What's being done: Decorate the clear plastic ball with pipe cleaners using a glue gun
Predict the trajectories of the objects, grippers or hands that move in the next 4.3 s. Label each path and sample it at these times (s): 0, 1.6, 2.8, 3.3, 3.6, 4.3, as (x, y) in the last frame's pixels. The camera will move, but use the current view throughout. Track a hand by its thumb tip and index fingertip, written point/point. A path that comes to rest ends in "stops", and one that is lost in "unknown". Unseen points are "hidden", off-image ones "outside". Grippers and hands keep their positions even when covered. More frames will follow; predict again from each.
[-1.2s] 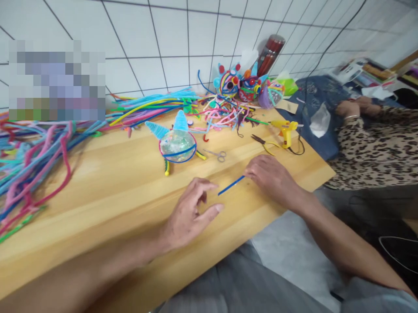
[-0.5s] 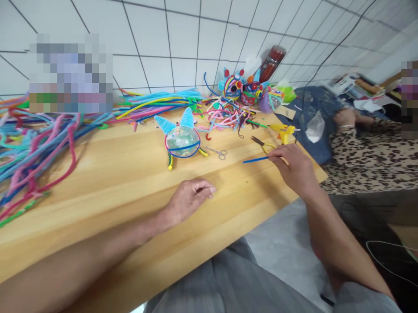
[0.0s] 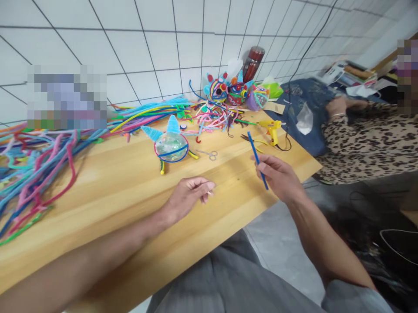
short blue pipe cleaner: (258, 161) (250, 150) stops
left hand: (218, 185)/(213, 192) (219, 175)/(217, 189) (227, 204)/(207, 222) (224, 195)/(208, 216) (225, 196)/(208, 217) (225, 198)/(212, 218)
right hand: (256, 164)/(255, 163) (242, 166)/(238, 165) (226, 238)/(223, 242) (287, 153)/(286, 154) (286, 151)/(285, 153) (293, 152)/(294, 153)

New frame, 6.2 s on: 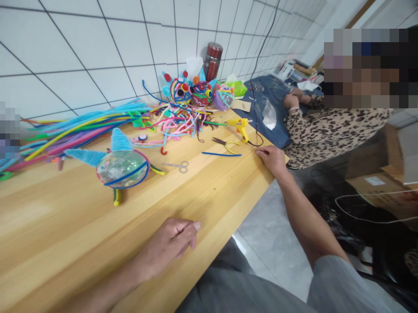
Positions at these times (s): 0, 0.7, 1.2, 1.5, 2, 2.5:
right hand: (258, 152)/(257, 152) (251, 156)/(253, 162) (242, 164)/(241, 163) (239, 167)/(236, 167) (253, 166)/(251, 160) (257, 149)/(259, 157)

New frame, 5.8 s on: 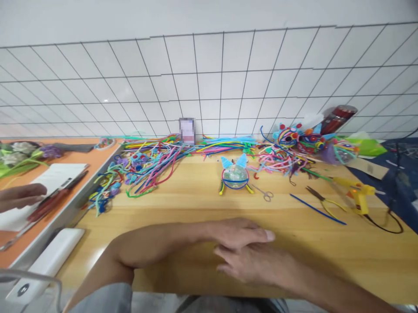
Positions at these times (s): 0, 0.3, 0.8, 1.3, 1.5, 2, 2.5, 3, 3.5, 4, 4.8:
short blue pipe cleaner: (317, 210) (317, 210) (317, 210) (317, 210) (317, 210) (317, 210) (303, 206) (253, 210) (251, 211) stops
long blue pipe cleaner: (268, 141) (268, 141) (268, 141) (268, 141) (268, 141) (268, 141) (268, 141) (268, 141) (268, 141) (267, 140) (292, 141)
left hand: (278, 238)/(264, 254) (248, 211)/(243, 228) (244, 225)/(241, 232) (245, 231)/(244, 235) (246, 235)/(245, 238) (246, 238)/(242, 242) (247, 237)/(243, 242) (244, 228)/(239, 238) (244, 230)/(238, 235) (245, 229)/(238, 235) (244, 227)/(238, 235)
right hand: (218, 269)/(221, 259) (241, 238)/(245, 249) (260, 198)/(262, 210) (256, 199)/(258, 209) (256, 197)/(265, 209) (285, 196)/(285, 198) (302, 207)/(304, 210) (250, 211)/(248, 213) (274, 152)/(273, 152) (282, 150)/(283, 151) (292, 151)/(295, 153)

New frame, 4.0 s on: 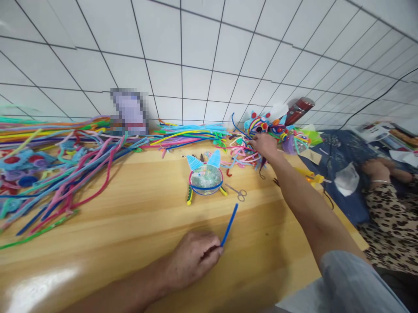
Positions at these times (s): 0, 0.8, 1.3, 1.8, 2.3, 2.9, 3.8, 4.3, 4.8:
short blue pipe cleaner: (229, 227) (227, 227) (230, 242) (265, 190) stops
long blue pipe cleaner: (240, 130) (305, 147) (262, 261) (306, 182) (262, 303) hidden hidden (129, 290) hidden
left hand: (221, 248)/(213, 259) (219, 246)/(213, 257) (222, 253)/(215, 262) (219, 250)/(216, 258) (232, 265)/(224, 266) (226, 246)/(219, 248) (187, 200)/(196, 205) (175, 192)/(179, 206) (180, 207)/(206, 210)
right hand: (251, 141)/(252, 141) (276, 149)/(275, 150) (234, 227)/(238, 228) (275, 170)/(275, 169) (236, 239)/(228, 234) (240, 220)/(236, 216) (232, 233)/(223, 223) (178, 258)/(186, 229) (210, 240)/(211, 231)

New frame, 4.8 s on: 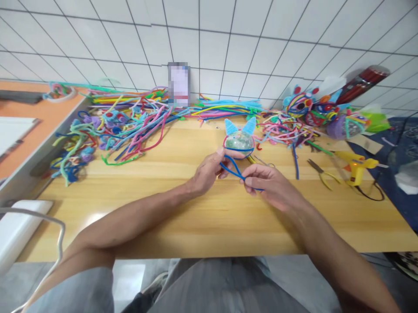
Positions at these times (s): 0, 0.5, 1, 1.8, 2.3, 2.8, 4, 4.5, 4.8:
long blue pipe cleaner: (230, 160) (250, 179) (244, 178) (256, 178) (257, 179) (262, 178) stops
left hand: (225, 146)/(241, 161) (252, 185)/(244, 196) (252, 179)/(250, 189) (256, 187)/(255, 200) (256, 188)/(260, 200) (251, 184)/(250, 198) (260, 197)/(249, 203) stops
right hand: (243, 181)/(242, 178) (251, 175)/(250, 170) (247, 168)/(247, 174) (261, 168)/(260, 169) (262, 166)/(261, 166) (267, 164)/(265, 164) (267, 165)/(262, 162) (266, 165)/(258, 165) (266, 165)/(256, 163)

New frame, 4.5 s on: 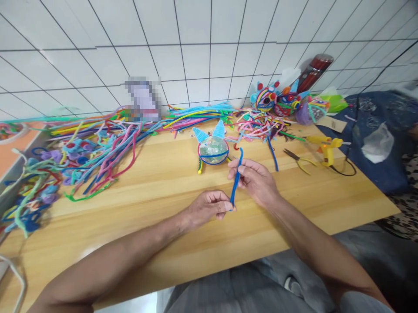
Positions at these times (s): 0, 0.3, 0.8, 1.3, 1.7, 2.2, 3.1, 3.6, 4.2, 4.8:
long blue pipe cleaner: (236, 179) (236, 179) (236, 183) (239, 181) (239, 183) (238, 183) (237, 189) (238, 181) (225, 180) (223, 182)
left hand: (236, 204)/(231, 211) (236, 203)/(231, 210) (237, 207)/(230, 212) (234, 201)/(232, 205) (235, 210)/(241, 217) (235, 211)/(238, 216) (242, 218)/(234, 222) (238, 208)/(235, 212) (223, 188)/(222, 196) (222, 187)/(226, 193)
right hand: (236, 168)/(230, 168) (237, 167)/(228, 166) (236, 168)/(232, 170) (238, 163)/(236, 166) (238, 163)/(236, 166) (238, 164)/(235, 167) (234, 172)/(232, 177) (239, 163)/(243, 170) (224, 176)/(228, 176) (232, 177)/(221, 175)

